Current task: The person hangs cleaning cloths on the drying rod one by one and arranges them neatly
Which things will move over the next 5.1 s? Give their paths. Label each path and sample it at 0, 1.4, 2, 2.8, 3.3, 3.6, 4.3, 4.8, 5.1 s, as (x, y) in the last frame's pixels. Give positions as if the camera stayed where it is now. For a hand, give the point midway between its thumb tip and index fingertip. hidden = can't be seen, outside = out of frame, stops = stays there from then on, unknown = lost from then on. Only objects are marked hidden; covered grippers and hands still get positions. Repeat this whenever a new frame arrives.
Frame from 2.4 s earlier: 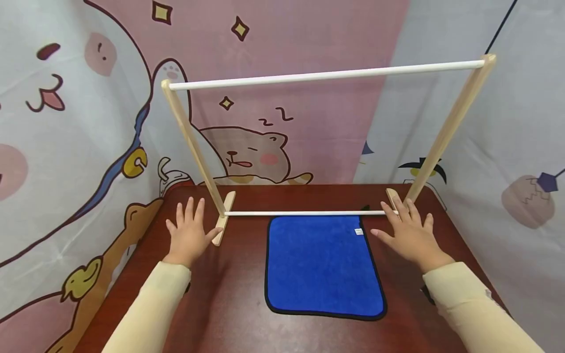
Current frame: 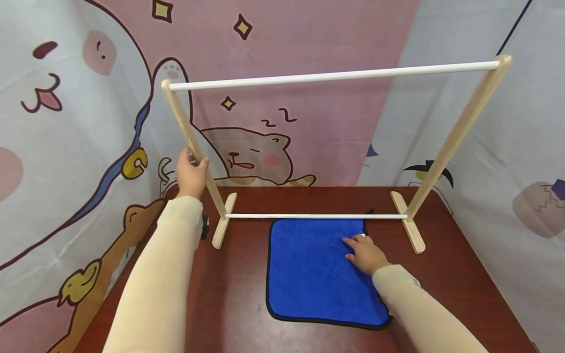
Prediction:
blue cleaning cloth: (324, 270) (318, 267) (329, 242) (338, 214) (344, 205) (347, 194) (360, 183) (362, 181) (362, 176)
left hand: (205, 151) (201, 150) (202, 151) (202, 151) (202, 150) (201, 151) (201, 151) (200, 153) (206, 163)
right hand: (351, 249) (347, 232) (352, 205) (362, 172) (372, 155) (382, 143) (403, 117) (410, 107) (410, 97)

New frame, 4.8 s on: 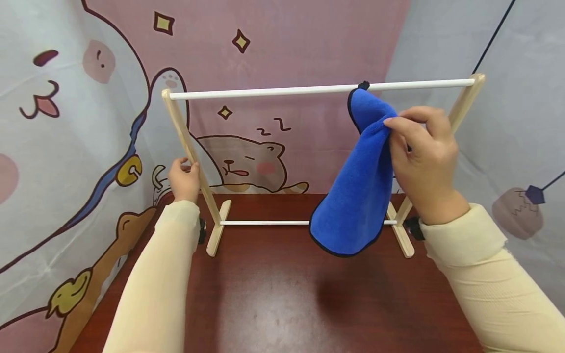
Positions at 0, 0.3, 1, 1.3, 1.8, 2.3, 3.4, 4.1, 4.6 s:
blue cleaning cloth: (357, 184) (356, 180) (351, 159) (347, 149) (341, 142) (337, 136) (314, 94) (311, 84) (307, 96)
left hand: (197, 160) (203, 170) (244, 178) (267, 189) (305, 189) (295, 162) (254, 78) (246, 48) (246, 64)
right hand: (398, 119) (398, 109) (388, 80) (382, 69) (375, 61) (382, 56) (402, 46) (391, 39) (374, 57)

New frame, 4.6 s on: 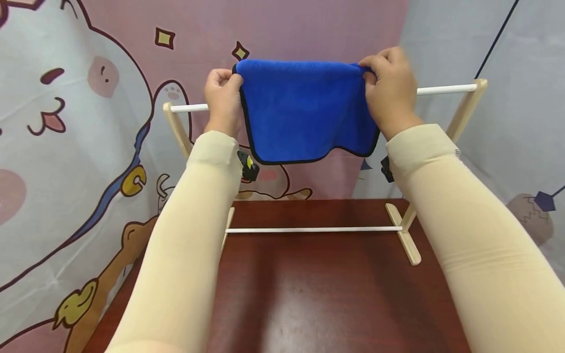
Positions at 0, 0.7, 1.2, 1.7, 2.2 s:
blue cleaning cloth: (305, 106) (313, 115) (314, 118) (320, 96) (322, 74)
left hand: (244, 76) (243, 86) (245, 88) (238, 66) (236, 42)
right hand: (371, 65) (390, 76) (399, 85) (411, 60) (424, 33)

